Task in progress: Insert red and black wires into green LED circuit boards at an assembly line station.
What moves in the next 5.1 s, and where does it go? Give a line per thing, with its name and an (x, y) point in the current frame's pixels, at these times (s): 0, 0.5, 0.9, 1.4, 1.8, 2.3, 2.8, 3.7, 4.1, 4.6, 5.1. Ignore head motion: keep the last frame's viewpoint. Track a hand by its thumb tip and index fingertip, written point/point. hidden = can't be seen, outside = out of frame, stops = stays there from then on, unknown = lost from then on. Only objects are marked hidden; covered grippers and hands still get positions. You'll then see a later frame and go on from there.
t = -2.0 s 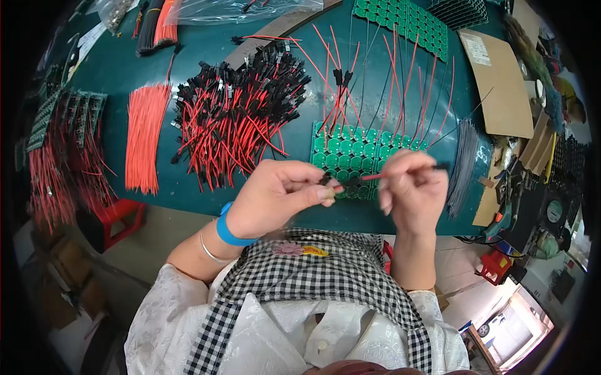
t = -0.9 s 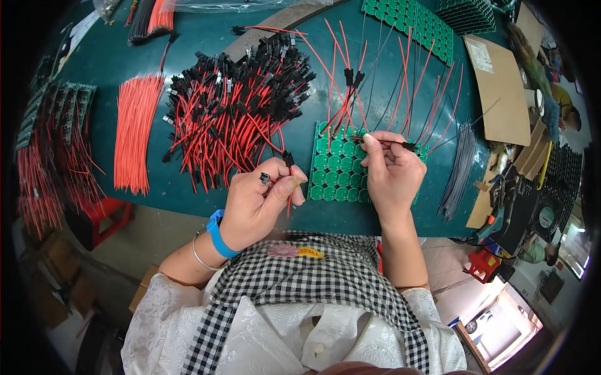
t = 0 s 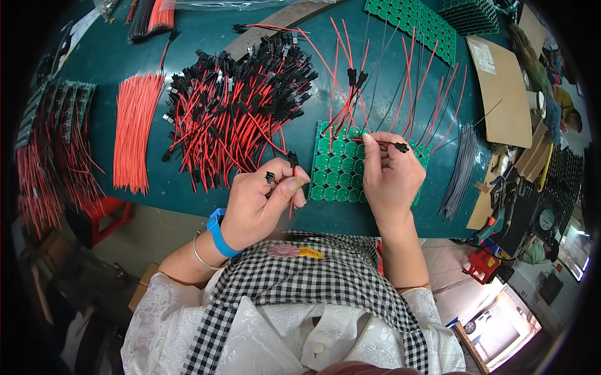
red and black connector cable: (381, 142) (369, 112) (362, 106) stops
red and black connector cable: (294, 182) (297, 182) (333, 185) (377, 181) (387, 151) (390, 149) (390, 151) (373, 134) (373, 115) stops
red and black connector cable: (270, 178) (270, 177) (293, 187) (311, 206) (293, 182) (298, 172) (303, 177) (319, 188) (340, 187) (406, 161) (401, 148)
left hand: (295, 177)/(300, 181) (299, 181)/(307, 185) (327, 193)/(330, 197) (343, 207)/(339, 208) (311, 181)/(318, 164) (308, 180)/(315, 180) (311, 185)/(317, 187) (323, 194)/(326, 189) (338, 201)/(343, 198) (325, 190)/(324, 184) (268, 110)/(252, 100)
right hand: (367, 136)/(374, 141) (343, 133)/(363, 140) (337, 174)/(344, 169) (356, 195)/(355, 193) (376, 146)/(378, 144) (379, 144)/(382, 142) (380, 144)/(382, 141) (368, 140)/(374, 142) (358, 162)/(367, 162) (385, 164)/(385, 158) (387, 147)/(389, 147)

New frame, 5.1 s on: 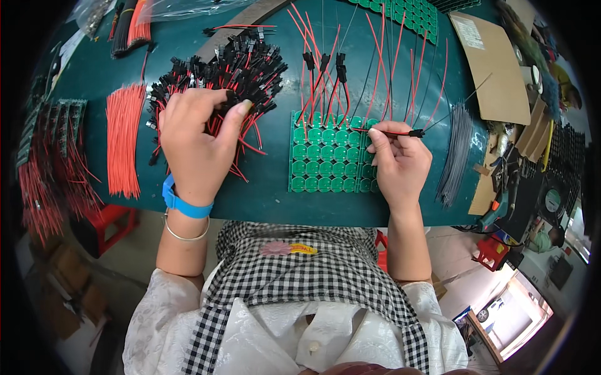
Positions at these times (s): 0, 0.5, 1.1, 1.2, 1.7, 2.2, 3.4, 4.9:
red and black connector cable: (388, 132) (386, 133) (383, 135) (380, 129) (363, 95) stops
red and black connector cable: (232, 105) (211, 114) (277, 169) (279, 171) (312, 177) (373, 178) (398, 143) (394, 104)
left hand: (242, 105)/(225, 97) (190, 106)/(191, 95) (292, 170)/(294, 160) (295, 173)/(294, 164) (318, 181)/(315, 175) (341, 193)/(343, 192) (319, 196)/(328, 179) (329, 189)/(329, 182)
right hand: (371, 131)/(374, 131) (374, 132)/(377, 131) (368, 132)/(376, 131) (365, 128)/(376, 130) (351, 117)/(367, 124) (364, 184)/(363, 176) (386, 137)/(389, 135) (393, 167)/(391, 154)

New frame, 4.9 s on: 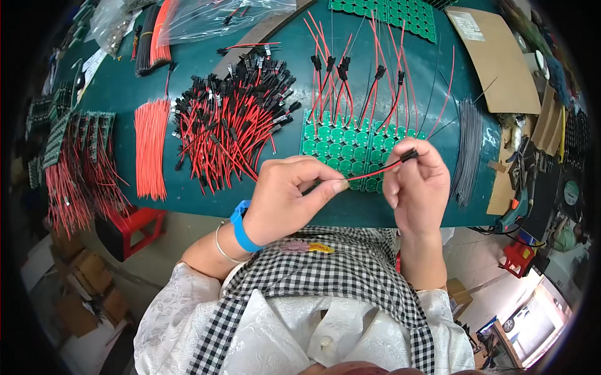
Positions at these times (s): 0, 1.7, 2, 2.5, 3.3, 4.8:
red and black connector cable: (380, 170) (413, 135) (411, 137) (400, 107) (406, 114) (406, 114)
red and black connector cable: (312, 187) (303, 184) (303, 193) (337, 180) (427, 156) (417, 140)
left hand: (338, 188)/(338, 181) (293, 203)/(293, 187) (319, 209)/(318, 198) (346, 186)/(340, 192) (308, 164)/(304, 159) (316, 189)/(312, 185)
right hand: (394, 162)/(392, 150) (398, 132)/(403, 141) (397, 134)/(405, 147) (382, 127)/(393, 132) (413, 152)/(410, 147) (405, 136)/(411, 136)

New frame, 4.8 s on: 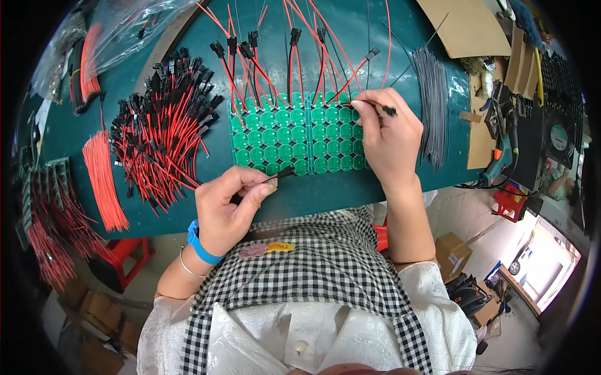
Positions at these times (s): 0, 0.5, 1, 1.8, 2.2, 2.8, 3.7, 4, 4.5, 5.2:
red and black connector cable: (368, 103) (352, 73) stops
red and black connector cable: (262, 181) (278, 169) (345, 160) (391, 108) (391, 108) (376, 96) (369, 73) stops
red and black connector cable: hidden hidden hidden (158, 151) (160, 148) (161, 150) (311, 166) (355, 159) (382, 190) (405, 101)
left hand: (265, 184)/(260, 179) (278, 176)/(278, 171) (309, 188)/(309, 186) (159, 146)/(149, 150) (167, 143)/(155, 149) (169, 145)/(159, 151) (304, 172)/(304, 157) (313, 186)/(315, 176) (330, 204)/(333, 203) (283, 180)/(279, 171)
right hand: (355, 101)/(362, 101) (344, 92)/(359, 96) (346, 158)/(344, 157) (365, 104)/(366, 99) (367, 104)/(368, 98) (360, 100)/(366, 100) (329, 159)/(332, 141) (347, 170)/(342, 154) (344, 198)/(344, 195) (377, 104)/(379, 106)

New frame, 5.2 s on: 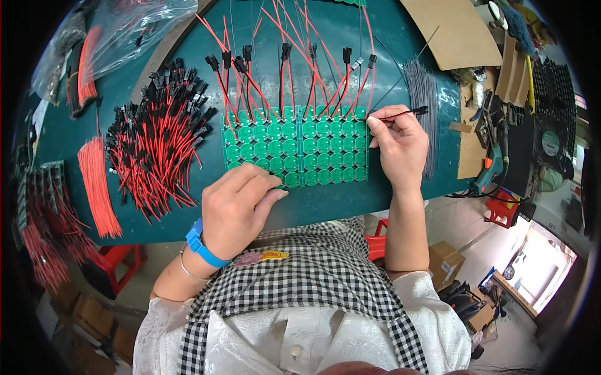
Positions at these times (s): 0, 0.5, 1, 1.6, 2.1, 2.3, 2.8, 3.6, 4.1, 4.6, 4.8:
red and black connector cable: (397, 114) (399, 113) (395, 114) (382, 111) (377, 110) (374, 106) (378, 95) (385, 98) stops
green circuit board panel: (296, 147) (296, 147) (296, 147) (296, 147) (296, 147) (296, 147) (296, 147) (301, 142) (310, 143) (303, 151) (303, 151)
left hand: (277, 193)/(273, 184) (276, 190)/(273, 182) (276, 189)/(273, 181) (277, 189)/(275, 180) (279, 189)/(276, 181) (278, 190)/(276, 182) (279, 189)/(276, 180) (282, 186)/(289, 171) (295, 190)/(299, 175) (105, 189)/(93, 192) (119, 181)/(104, 189)
right hand: (370, 118)/(371, 119) (371, 117)/(372, 119) (369, 117)/(376, 120) (370, 119)/(378, 121) (371, 118)/(379, 117) (369, 118)/(377, 114) (363, 111)/(375, 115) (369, 125)/(379, 122) (376, 116)/(383, 122) (431, 127)/(435, 125) (435, 128)/(440, 126)

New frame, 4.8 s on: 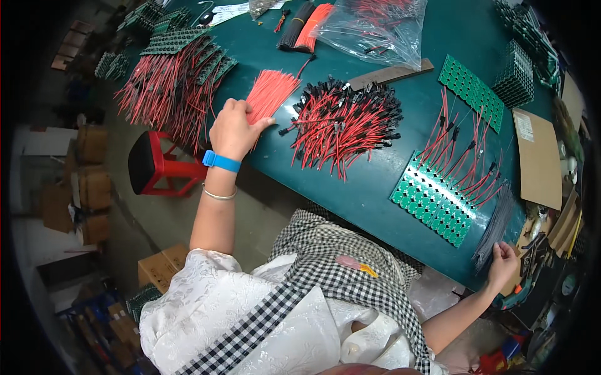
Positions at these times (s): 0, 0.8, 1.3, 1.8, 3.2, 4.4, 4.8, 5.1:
small bunch of red wires: (255, 114) (241, 104) (242, 62) (388, 175) (419, 143) (417, 130) (427, 136) (426, 135)
small bunch of black wires: (495, 234) (522, 255) (506, 249) (485, 178) (466, 171) (487, 205) (485, 200) (481, 191)
left hand: (267, 118)/(246, 111) (235, 108)/(228, 109) (251, 92)/(255, 87) (379, 170)/(381, 168) (423, 181)/(421, 175) (422, 178)/(424, 168) (431, 186)/(429, 181) (430, 184)/(426, 179)
right hand: (497, 244)/(500, 244) (509, 260)/(506, 258) (493, 240)/(491, 238) (448, 186)/(450, 188) (444, 183)/(452, 170) (450, 193)/(455, 189) (448, 193)/(451, 188) (444, 189)/(447, 190)

